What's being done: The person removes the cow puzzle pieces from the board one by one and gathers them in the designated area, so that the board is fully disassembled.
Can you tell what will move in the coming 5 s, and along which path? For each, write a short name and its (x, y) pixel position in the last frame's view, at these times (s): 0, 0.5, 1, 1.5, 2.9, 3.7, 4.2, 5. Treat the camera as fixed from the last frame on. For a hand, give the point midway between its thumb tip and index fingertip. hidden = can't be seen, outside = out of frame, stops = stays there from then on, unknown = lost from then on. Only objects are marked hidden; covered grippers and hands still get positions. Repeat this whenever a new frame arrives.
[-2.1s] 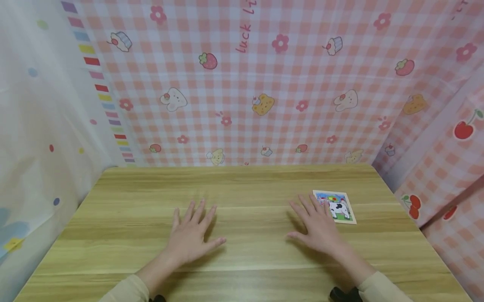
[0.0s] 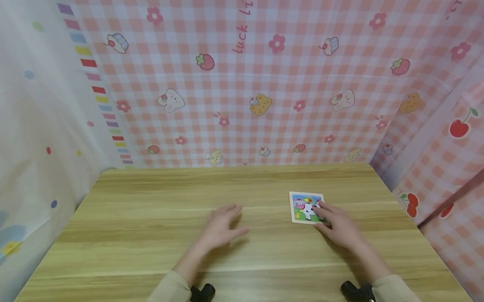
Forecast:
wooden cow puzzle board: (308, 208) (280, 215) (260, 220) (248, 221) stops
blue and pink puzzle piece: (297, 199) (270, 206) (250, 212) (237, 212) stops
blue and yellow puzzle piece: (307, 200) (280, 206) (260, 211) (248, 212) stops
blue windmill puzzle piece: (317, 200) (289, 205) (270, 209) (258, 210) hidden hidden hidden hidden
left hand: (243, 214) (254, 214) (245, 211) (229, 207) (234, 225) stops
right hand: (309, 213) (285, 219) (266, 224) (253, 226) (242, 207) (234, 209) stops

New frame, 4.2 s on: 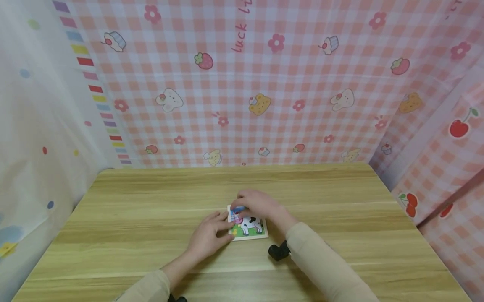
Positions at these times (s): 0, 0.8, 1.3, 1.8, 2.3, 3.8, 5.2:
blue and pink puzzle piece: (237, 211) (237, 210) (236, 210) (237, 211) (253, 206) (297, 197) (295, 198)
right hand: (233, 211) (234, 210) (234, 208) (235, 207) (253, 200) (293, 192) (294, 188)

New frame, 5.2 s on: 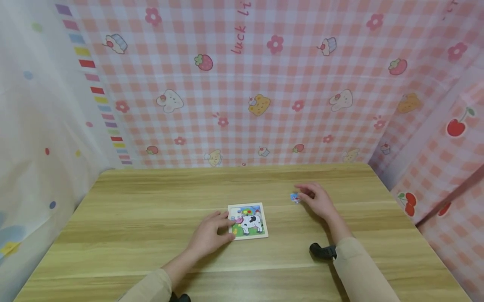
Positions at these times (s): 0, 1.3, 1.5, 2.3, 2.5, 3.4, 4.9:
right hand: (293, 188) (244, 208) (243, 209) (241, 211) (240, 212) (240, 211) (242, 206)

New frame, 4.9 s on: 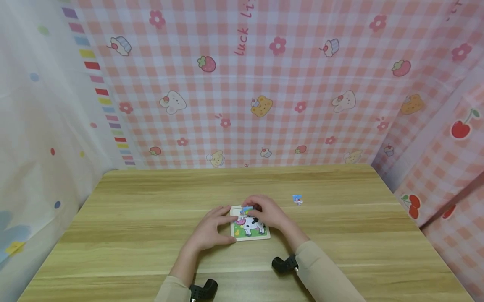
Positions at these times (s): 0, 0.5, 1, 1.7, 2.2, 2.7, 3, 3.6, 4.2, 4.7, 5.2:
blue and yellow puzzle piece: (247, 211) (254, 209) (275, 206) (304, 203) (311, 201) stops
right hand: (244, 207) (252, 203) (272, 201) (300, 199) (307, 196) (307, 194) (306, 193) (306, 193) (306, 192) (310, 191) (304, 197)

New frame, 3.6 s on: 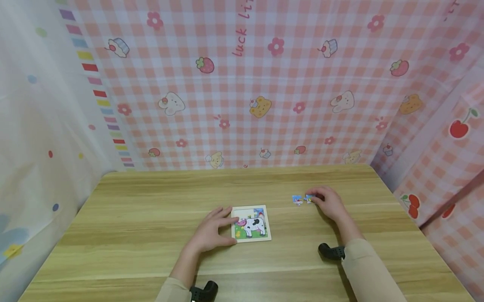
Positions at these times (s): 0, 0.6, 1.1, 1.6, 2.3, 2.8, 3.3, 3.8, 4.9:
right hand: (305, 194) (306, 193) (310, 191) (303, 198) (267, 210) (257, 214) stops

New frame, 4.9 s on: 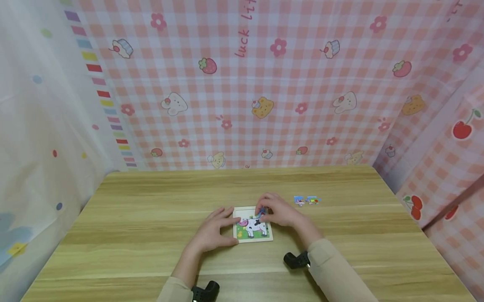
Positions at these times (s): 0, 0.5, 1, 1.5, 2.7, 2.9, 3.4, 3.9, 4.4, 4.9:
blue windmill puzzle piece: (262, 212) (261, 212) (261, 212) (263, 211) (310, 207) (317, 206) (324, 205) (326, 202) stops
right hand: (256, 214) (255, 210) (256, 209) (258, 207) (304, 202) (311, 201) (319, 199) (321, 195) stops

